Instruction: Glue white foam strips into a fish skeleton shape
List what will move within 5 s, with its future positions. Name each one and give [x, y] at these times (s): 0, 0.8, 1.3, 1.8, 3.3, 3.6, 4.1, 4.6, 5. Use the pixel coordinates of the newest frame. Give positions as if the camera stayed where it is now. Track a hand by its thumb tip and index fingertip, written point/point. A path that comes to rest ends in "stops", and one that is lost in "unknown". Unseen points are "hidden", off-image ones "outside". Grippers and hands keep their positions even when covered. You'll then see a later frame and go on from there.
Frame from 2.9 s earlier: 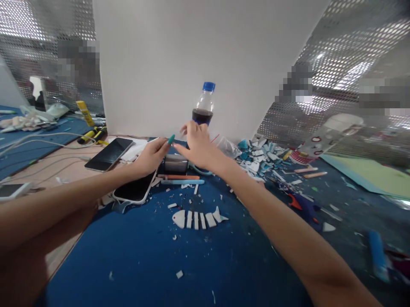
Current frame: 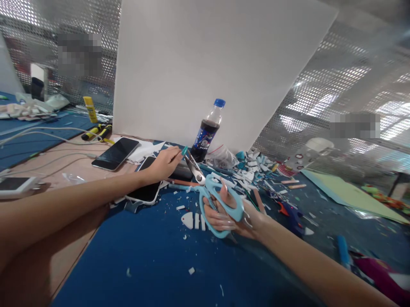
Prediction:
light blue scissors: [209, 191] [209, 190] [209, 189] hidden [208, 184] [208, 184] [207, 184] [209, 183] [226, 182]
left hand: [187, 158]/[188, 152] [187, 158]/[187, 155] [187, 159]/[187, 153] [187, 160]/[188, 152] [187, 160]/[187, 153] [187, 159]/[187, 154] [187, 158]/[184, 158] [185, 153]/[175, 163] [188, 173]/[181, 164]

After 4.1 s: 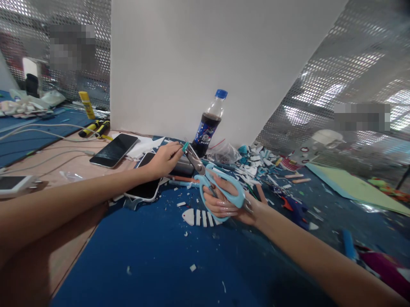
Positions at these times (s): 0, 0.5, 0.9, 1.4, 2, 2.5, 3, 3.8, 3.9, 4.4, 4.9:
light blue scissors: [209, 180] [210, 179] [229, 177] [223, 180] [220, 183] [226, 187] stops
white foam fish skeleton: [203, 218] [203, 218] [203, 218] [203, 218] [203, 218] [203, 218] [203, 218] [204, 221] [204, 221] [203, 217] [224, 185]
black spool of clear line: [183, 169] [183, 168] [186, 163] [178, 150] [181, 144] stops
orange pen-shaped tool: [184, 179] [184, 179] [184, 179] [184, 179] [184, 179] [190, 180] [186, 170] [192, 173] stops
light blue pen-shaped tool: [186, 184] [186, 184] [186, 184] [186, 184] [186, 184] [191, 185] [189, 174] [189, 178] stops
left hand: [187, 153]/[184, 153] [185, 148]/[174, 159] [189, 169]/[181, 160] [185, 157]/[177, 150] [184, 152]/[177, 148] [188, 173]/[180, 172] [191, 173]/[180, 165] [191, 225]/[192, 220] [191, 224]/[191, 222] [194, 222]/[191, 223] [218, 188]/[210, 184]
right hand: [226, 202]/[216, 198] [207, 179]/[213, 204] [226, 183]/[239, 185] [227, 188]/[230, 185] [226, 189]/[227, 180] unknown

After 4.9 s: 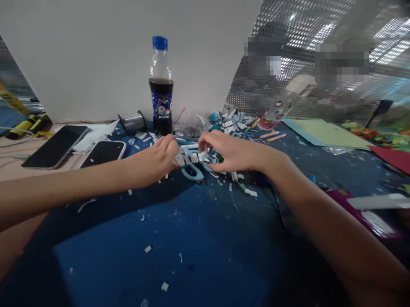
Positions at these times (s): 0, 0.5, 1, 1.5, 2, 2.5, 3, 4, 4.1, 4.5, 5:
white foam fish skeleton: [190, 158] [198, 149] [195, 145] [198, 149] [197, 148] stops
left hand: [177, 162]/[171, 160] [184, 151]/[181, 144] [170, 169]/[159, 161] [162, 184]/[153, 179] [165, 194]/[154, 187] [165, 197]/[151, 190] [164, 200]/[151, 193] [163, 202]/[150, 193] [164, 202]/[150, 193] [163, 200]/[150, 190] [147, 204]/[132, 197]
right hand: [209, 166]/[202, 154] [214, 157]/[211, 146] [212, 148]/[208, 138] [218, 147]/[213, 145] [217, 144]/[212, 144] [216, 143]/[212, 144] [217, 147]/[212, 143] [218, 145]/[210, 135] [220, 143]/[212, 133] [215, 118]/[226, 118] [160, 172]/[168, 163]

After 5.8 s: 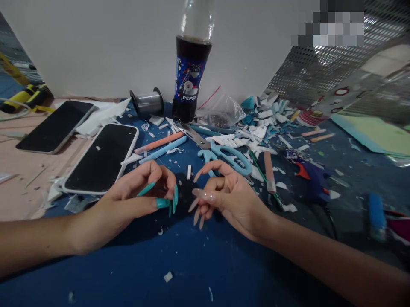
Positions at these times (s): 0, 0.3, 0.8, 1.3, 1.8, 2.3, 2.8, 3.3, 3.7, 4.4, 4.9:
piece of thin clear line: hidden hidden [192, 217] [202, 211] [197, 186] [192, 162] hidden hidden hidden hidden hidden
left hand: [167, 197]/[148, 191] [164, 204]/[155, 195] [176, 239]/[167, 215] [171, 231]/[159, 209] [168, 222]/[150, 194] [164, 233]/[155, 207] [167, 287]/[170, 270] [172, 293]/[181, 290] [153, 190]/[157, 178] [189, 253]/[182, 207] [172, 230]/[175, 231]
right hand: [199, 187]/[203, 175] [205, 177]/[210, 175] [197, 178]/[186, 188] [239, 159]/[226, 164] [219, 174]/[215, 157] [204, 175]/[194, 175] [212, 164]/[207, 177] [235, 136]/[228, 158] [217, 146]/[212, 173] [168, 223]/[196, 242] [167, 222]/[189, 253]

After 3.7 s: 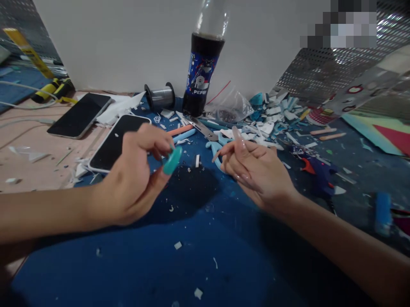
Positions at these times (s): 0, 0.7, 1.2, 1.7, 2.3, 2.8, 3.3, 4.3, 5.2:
left hand: [170, 168]/[176, 156] [202, 216]/[194, 185] [187, 200]/[188, 204] [200, 219]/[185, 211] [205, 206]/[196, 202] [192, 185]/[187, 197] [129, 164]/[137, 168] [154, 145]/[146, 144] [144, 172]/[148, 180]
right hand: [227, 133]/[221, 158] [184, 194]/[206, 215] [183, 192]/[200, 220] [179, 206]/[204, 229] [181, 212]/[211, 222] [185, 188]/[205, 213] [201, 167]/[207, 195] [208, 165]/[213, 185] [203, 166]/[205, 179]

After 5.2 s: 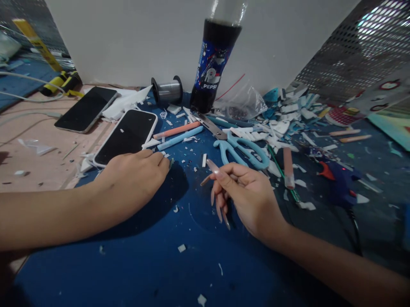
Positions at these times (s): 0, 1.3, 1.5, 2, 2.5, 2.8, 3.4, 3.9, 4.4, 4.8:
piece of thin clear line: [196, 219] [190, 175] [190, 175] [190, 175] [190, 176] [190, 176] [189, 176] hidden hidden hidden
left hand: [149, 170]/[152, 178] [189, 165]/[178, 183] [190, 165]/[180, 184] [190, 167]/[187, 188] [189, 167]/[187, 186] [188, 166]/[184, 184] [189, 165]/[188, 185] [188, 164]/[181, 184] [187, 162]/[179, 180] [187, 160]/[177, 177]
right hand: [211, 167]/[213, 180] [199, 172]/[207, 155] [200, 173]/[206, 153] [200, 174]/[205, 156] [199, 176]/[203, 158] [200, 176]/[200, 159] [197, 175]/[198, 170] [195, 178]/[194, 172] [192, 171]/[192, 157] [190, 164]/[194, 153]

